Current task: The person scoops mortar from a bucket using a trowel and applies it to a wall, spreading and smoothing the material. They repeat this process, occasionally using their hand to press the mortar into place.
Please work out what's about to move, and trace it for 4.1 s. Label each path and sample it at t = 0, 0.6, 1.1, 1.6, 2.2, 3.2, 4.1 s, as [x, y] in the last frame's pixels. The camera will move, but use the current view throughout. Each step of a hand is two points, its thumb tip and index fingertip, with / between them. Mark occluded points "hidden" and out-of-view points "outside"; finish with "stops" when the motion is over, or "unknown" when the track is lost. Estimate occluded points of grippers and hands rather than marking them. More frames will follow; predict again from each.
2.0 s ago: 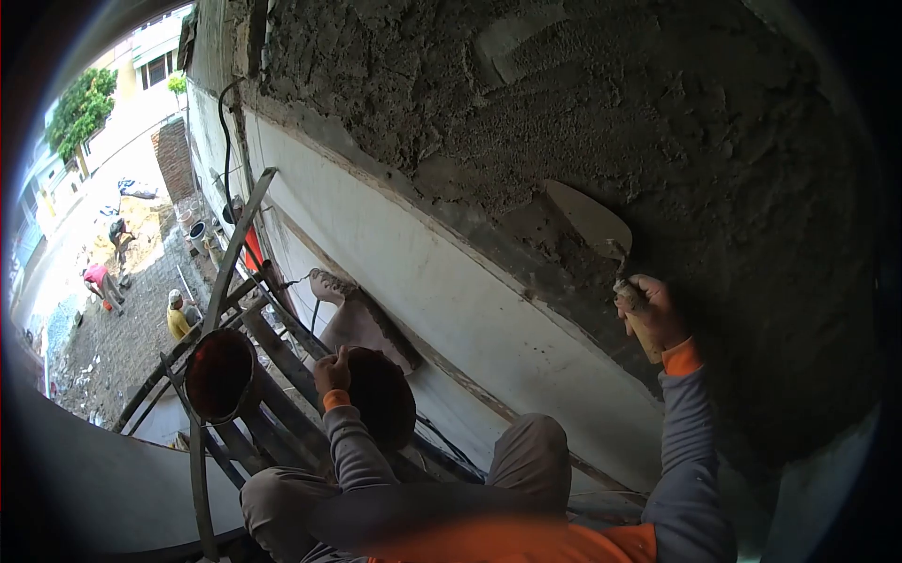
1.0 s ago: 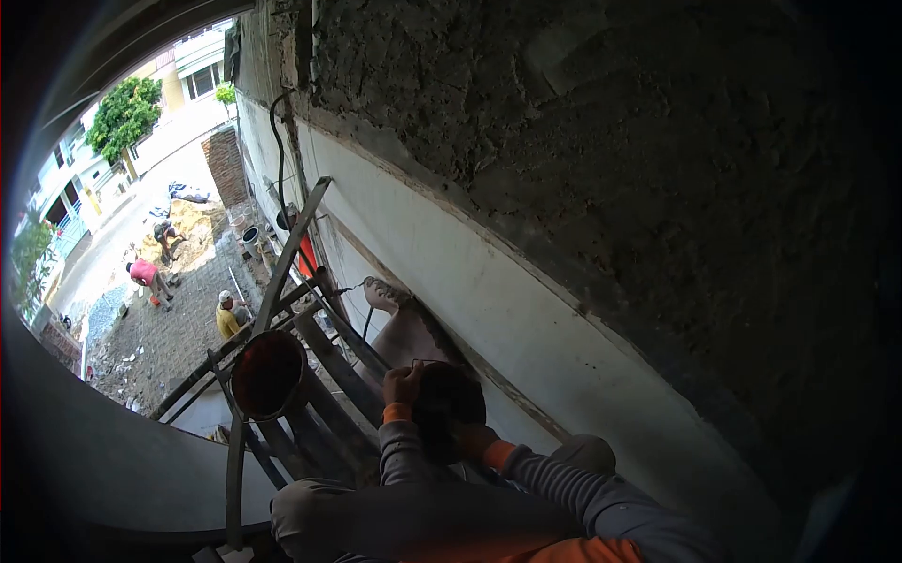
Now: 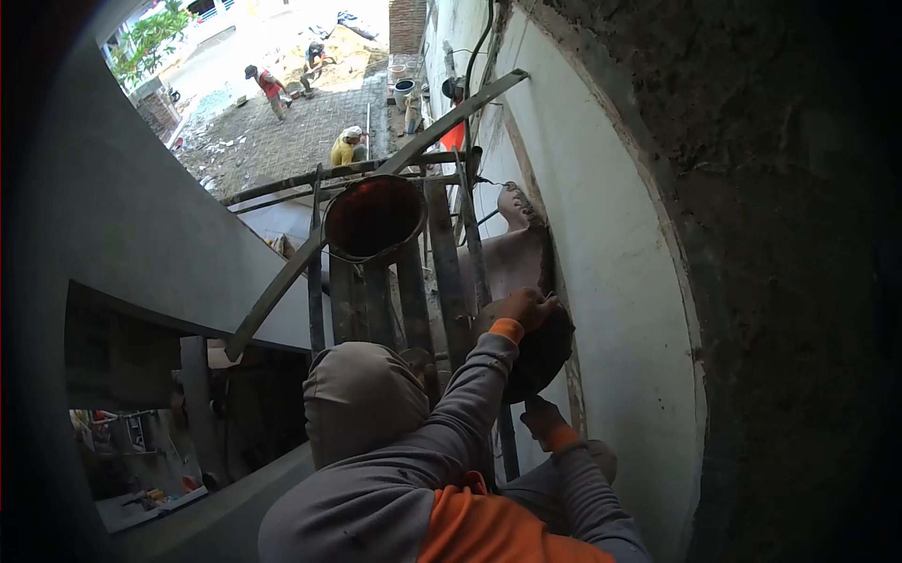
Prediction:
pointed steel trowel with wooden handle: hidden hidden [525, 383] [523, 382] [678, 286] [738, 175] [830, 225]
left hand: [557, 299]/[542, 306] [564, 309]/[550, 316] [552, 302]/[537, 310] [526, 280]/[514, 301] [528, 276]/[514, 294] [534, 278]/[521, 292] [544, 283]/[529, 296]
right hand: [526, 416]/[530, 395] [562, 390]/[561, 381] [532, 404]/[527, 389] [522, 412]/[529, 403] [644, 346]/[653, 338] [726, 186]/[728, 197] [809, 242]/[808, 250]

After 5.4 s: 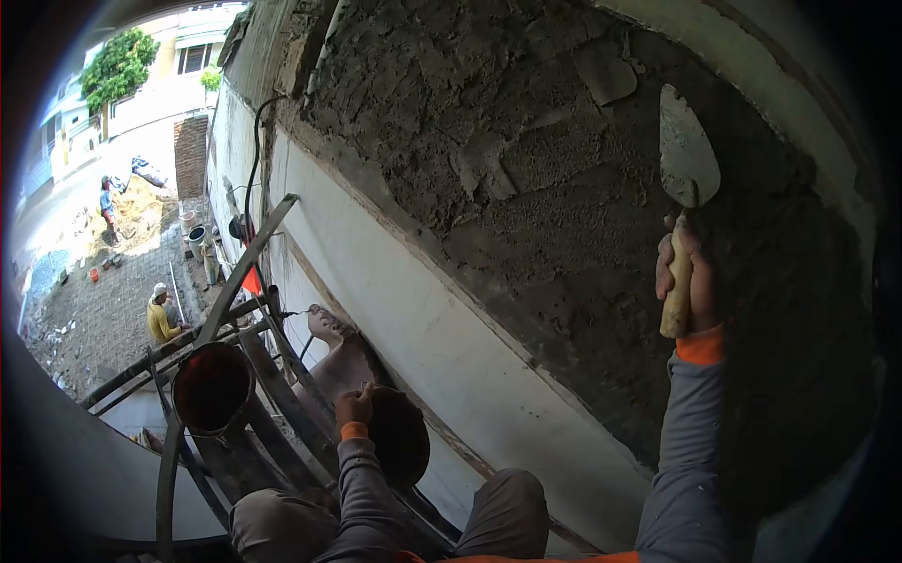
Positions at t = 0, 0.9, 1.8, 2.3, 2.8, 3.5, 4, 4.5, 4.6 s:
pointed steel trowel with wooden handle: [686, 200] [405, 460] [407, 474] [406, 461] hidden hidden hidden [456, 440] [463, 420]
left hand: [369, 384]/[363, 398] [387, 390]/[378, 402] [374, 386]/[366, 405] [382, 389]/[372, 407] [395, 391]/[385, 405] [394, 398]/[384, 410] [384, 392]/[376, 407] [361, 385]/[358, 403] [364, 385]/[361, 402]
right hand: [681, 234]/[660, 227] [419, 481]/[415, 465] [424, 485]/[421, 477] [422, 474]/[420, 466] [437, 449]/[440, 448] [436, 466]/[435, 466] [429, 487]/[425, 484] [494, 466]/[495, 444] [505, 444]/[504, 419]

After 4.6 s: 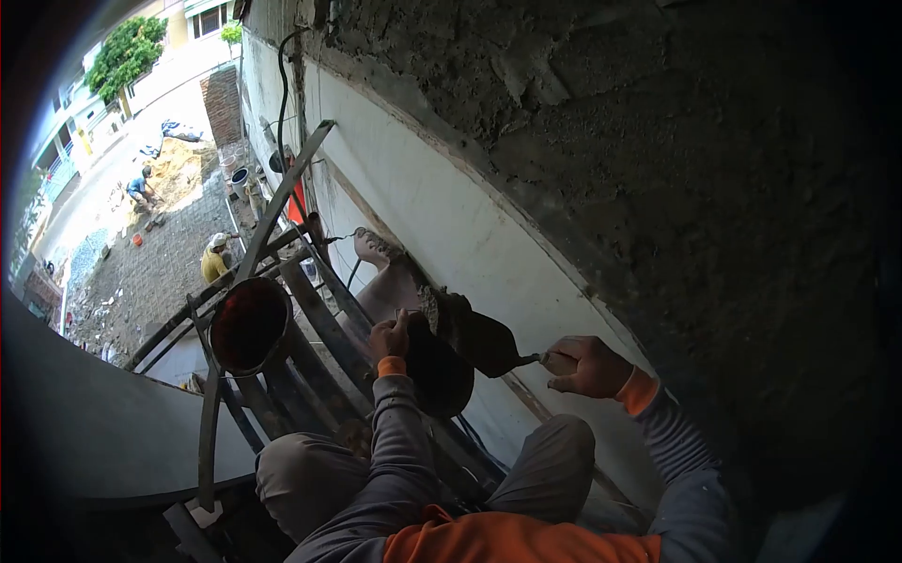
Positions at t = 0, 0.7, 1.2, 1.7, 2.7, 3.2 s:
pointed steel trowel with wooden handle: [506, 356] [550, 143] [489, 158] [542, 132] [646, 27] [538, 168]
right hand: [550, 387]/[552, 357] [562, 179]/[572, 186] [485, 192]/[493, 176] [530, 161]/[541, 166] [657, 33]/[657, 48] [545, 185]/[544, 194]

